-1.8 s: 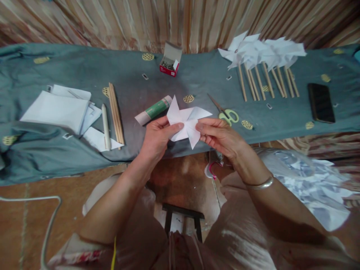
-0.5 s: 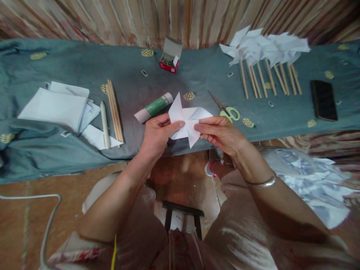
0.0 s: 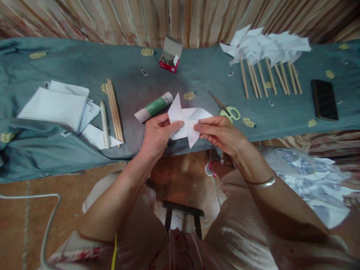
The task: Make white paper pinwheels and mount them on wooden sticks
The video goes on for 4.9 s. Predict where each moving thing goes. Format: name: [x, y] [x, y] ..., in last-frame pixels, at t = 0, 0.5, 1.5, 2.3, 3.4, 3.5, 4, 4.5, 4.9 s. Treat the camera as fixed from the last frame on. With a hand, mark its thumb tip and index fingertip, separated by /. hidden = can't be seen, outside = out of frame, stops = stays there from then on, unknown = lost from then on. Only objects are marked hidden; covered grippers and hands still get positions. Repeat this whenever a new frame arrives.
white paper pinwheel: [186, 121] [175, 113] [177, 116] [176, 114] [182, 117] [184, 119] [187, 121] stops
metal thumbtack: hidden hidden [201, 124] [197, 124] [200, 122] [192, 126] stops
left hand: [186, 123]/[181, 118] [175, 115]/[170, 108] [178, 117]/[173, 111] [176, 117]/[171, 109] [183, 118]/[179, 116] [187, 120]/[181, 118] [190, 123]/[185, 119] stops
right hand: [191, 129]/[194, 124] [212, 114]/[212, 113] [204, 125]/[201, 126] [202, 126]/[197, 126] [203, 122]/[203, 124] [194, 127]/[195, 129] [191, 127]/[193, 129] stops

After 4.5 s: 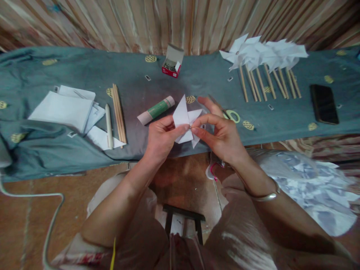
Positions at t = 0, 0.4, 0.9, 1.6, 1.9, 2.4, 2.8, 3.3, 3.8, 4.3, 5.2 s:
left hand: [192, 125]/[187, 122] [192, 126]/[187, 122] [192, 126]/[187, 121] [193, 126]/[187, 122] [195, 127]/[188, 124] [193, 130]/[186, 123] [194, 134]/[188, 127] [197, 132]/[189, 125] [193, 127]/[186, 128] stops
right hand: [191, 129]/[192, 130] [190, 129]/[193, 130] [191, 129]/[193, 131] [189, 128]/[190, 131] [190, 130]/[191, 131] [188, 130]/[193, 107] [193, 134]/[194, 106] [193, 132]/[193, 107] [189, 129]/[189, 107] [189, 130]/[189, 109] [189, 130]/[189, 111]

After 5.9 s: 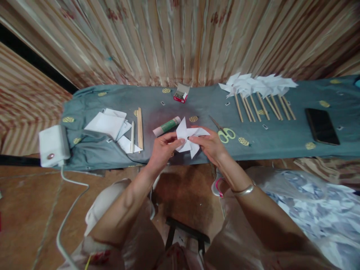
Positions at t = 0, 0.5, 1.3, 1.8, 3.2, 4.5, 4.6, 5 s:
white paper pinwheel: [187, 138] [191, 134] [193, 133] [195, 133] [190, 156] [186, 153] stops
metal thumbtack: [188, 138] [192, 134] [194, 133] [195, 133] hidden hidden hidden [187, 151]
wooden stick: [140, 128] [140, 128] [142, 129] [145, 126] [187, 166] stops
left hand: [187, 140]/[184, 136] [157, 133]/[157, 131] [143, 132]/[143, 130] [143, 132]/[145, 127] [189, 171]/[191, 178] stops
right hand: [187, 138]/[191, 129] [192, 134]/[195, 125] [193, 133]/[196, 124] [194, 133]/[197, 124] [198, 158]/[194, 144] [194, 153]/[190, 143] [194, 154]/[191, 143] [191, 151]/[191, 142]

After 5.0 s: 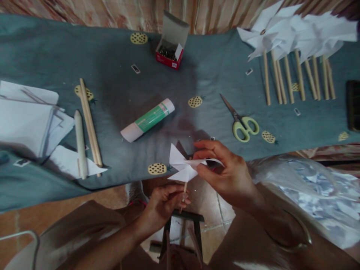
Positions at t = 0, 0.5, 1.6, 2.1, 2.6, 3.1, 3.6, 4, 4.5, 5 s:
wooden stick: [186, 186] [185, 184] [184, 186] [184, 186] [184, 186] [184, 187] [186, 194] [192, 205] [195, 202] [196, 201]
left hand: [193, 194]/[190, 196] [189, 195]/[189, 194] [190, 192]/[190, 198] [189, 193]/[191, 197] [189, 192]/[190, 197] [191, 195]/[191, 198] [194, 204]/[190, 199] [205, 216]/[197, 205] [207, 210]/[200, 200] [205, 206]/[201, 203]
right hand: [194, 163]/[194, 147] [199, 171]/[194, 155] [201, 168]/[193, 155] [200, 169]/[193, 156] [200, 168]/[195, 155] [196, 166]/[193, 151] [193, 162]/[189, 150] [190, 159]/[187, 149] [189, 158]/[193, 154] [189, 158]/[195, 155]

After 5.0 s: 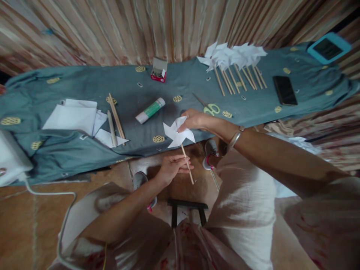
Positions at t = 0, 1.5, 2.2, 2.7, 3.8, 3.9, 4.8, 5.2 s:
white paper pinwheel: [178, 132] [179, 130] [179, 130] [179, 130] [178, 129] [178, 130] [175, 118] [178, 112]
wooden stick: [186, 157] [186, 157] [186, 157] [187, 156] [183, 157] [180, 159] [180, 147] [183, 141]
left hand: [191, 159]/[189, 159] [192, 156]/[189, 158] [192, 156]/[190, 157] [191, 156]/[191, 156] [191, 157]/[187, 158] [188, 156]/[184, 159] [189, 144]/[184, 148] [191, 138]/[186, 142]
right hand: [178, 132]/[180, 128] [178, 130]/[181, 126] [179, 130]/[182, 125] [179, 130]/[181, 125] [177, 131]/[180, 123] [177, 131]/[180, 120] [177, 113]/[177, 113] [179, 107]/[179, 108]

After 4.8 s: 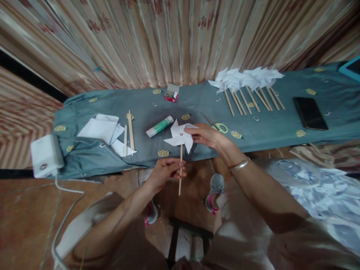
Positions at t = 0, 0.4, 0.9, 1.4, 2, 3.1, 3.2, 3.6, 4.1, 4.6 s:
white paper pinwheel: [181, 135] [184, 130] [186, 128] [190, 134] stops
metal thumbtack: [181, 134] [183, 130] [174, 131] [174, 131] [174, 131] [174, 131] [174, 131] [177, 131] [178, 132] [176, 135]
wooden stick: [181, 164] [185, 158] [187, 158] [193, 178] [156, 128] [146, 134] stops
left hand: [189, 163]/[186, 166] [192, 157]/[189, 159] [195, 157]/[191, 159] [201, 179]/[197, 183] [157, 133]/[157, 132] [174, 132]/[174, 131] [173, 131]/[175, 132] [176, 132]/[178, 131] [177, 133]/[179, 130] [179, 136]/[177, 126]
right hand: [183, 131]/[183, 130] [185, 125]/[186, 126] [191, 122]/[194, 127] [193, 122]/[197, 124] [193, 125]/[196, 124] [195, 127]/[196, 125] [195, 127]/[197, 125] [196, 128]/[197, 126] [194, 135]/[194, 128] [193, 135]/[194, 126]

